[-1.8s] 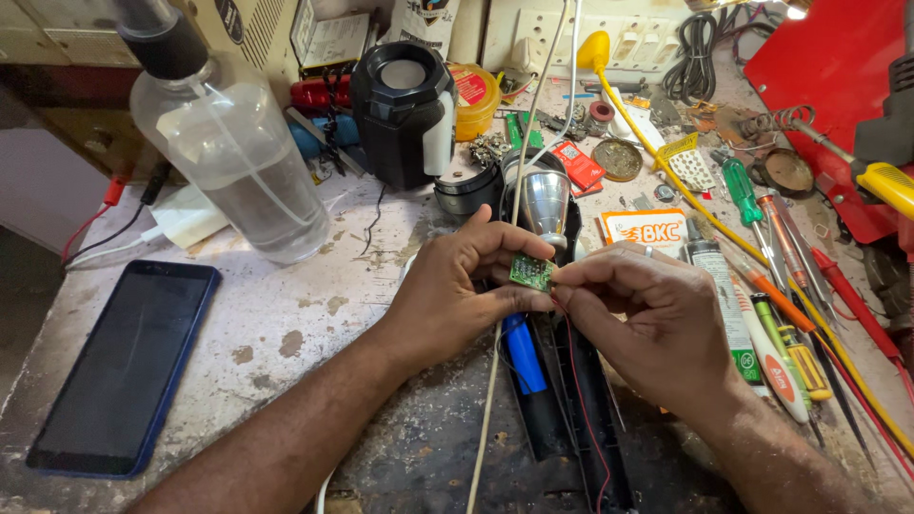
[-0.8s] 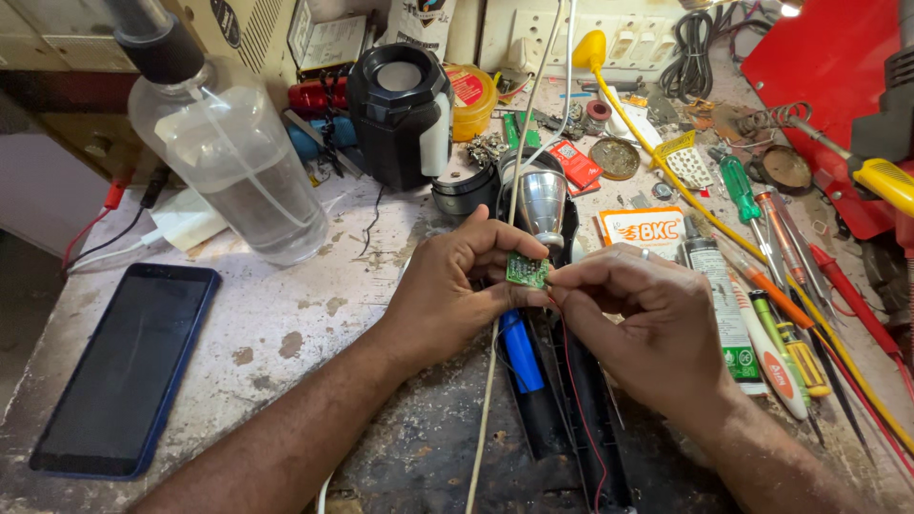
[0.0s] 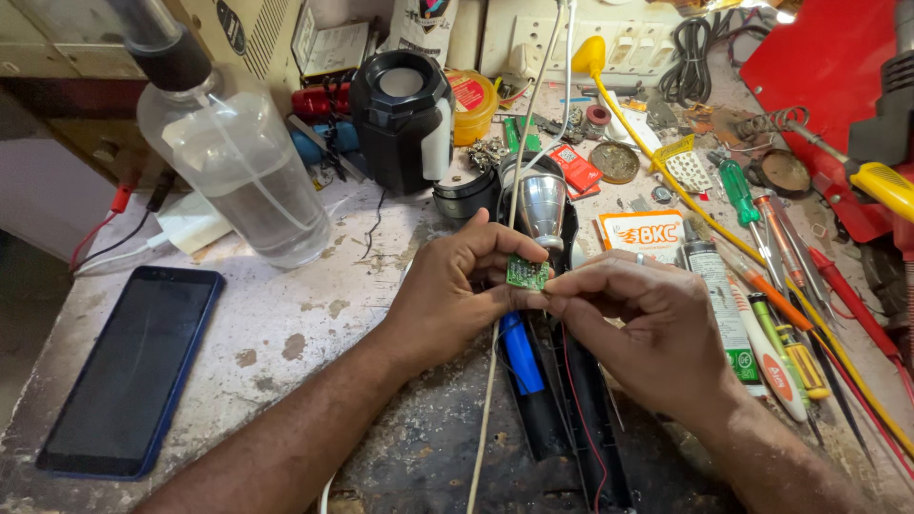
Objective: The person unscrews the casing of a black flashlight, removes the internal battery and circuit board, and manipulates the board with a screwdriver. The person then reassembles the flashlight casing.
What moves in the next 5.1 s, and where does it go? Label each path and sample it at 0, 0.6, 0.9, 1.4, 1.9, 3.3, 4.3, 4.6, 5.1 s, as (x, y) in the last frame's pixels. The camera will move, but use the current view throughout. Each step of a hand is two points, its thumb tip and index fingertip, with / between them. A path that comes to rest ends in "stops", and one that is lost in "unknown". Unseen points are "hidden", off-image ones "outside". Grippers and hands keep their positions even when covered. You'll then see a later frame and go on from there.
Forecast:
right hand: (559, 301)/(555, 290) (563, 303)/(552, 292) (560, 302)/(553, 290) (566, 297)/(559, 286) (562, 299)/(557, 289) (565, 291)/(561, 272) stops

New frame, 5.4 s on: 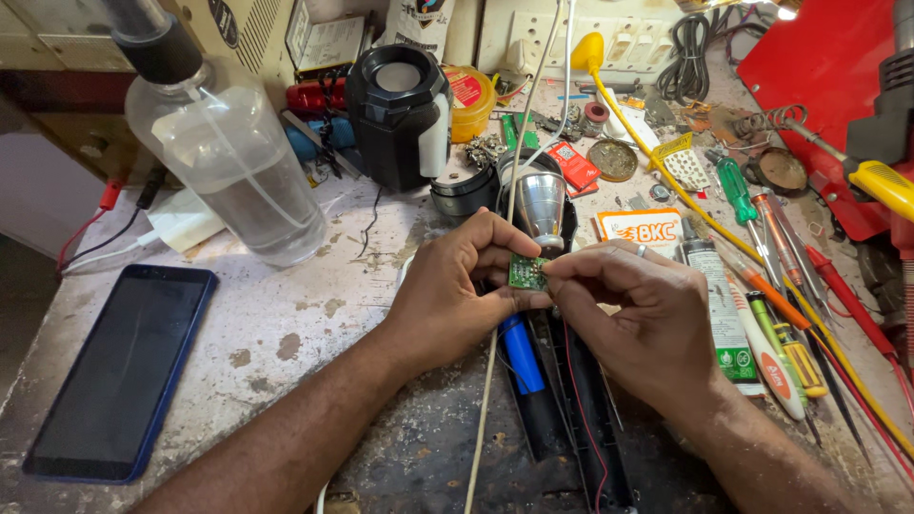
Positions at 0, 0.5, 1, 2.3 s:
right hand: (558, 282)/(553, 266) (557, 283)/(554, 269) (621, 251)/(611, 232) (563, 283)/(559, 262)

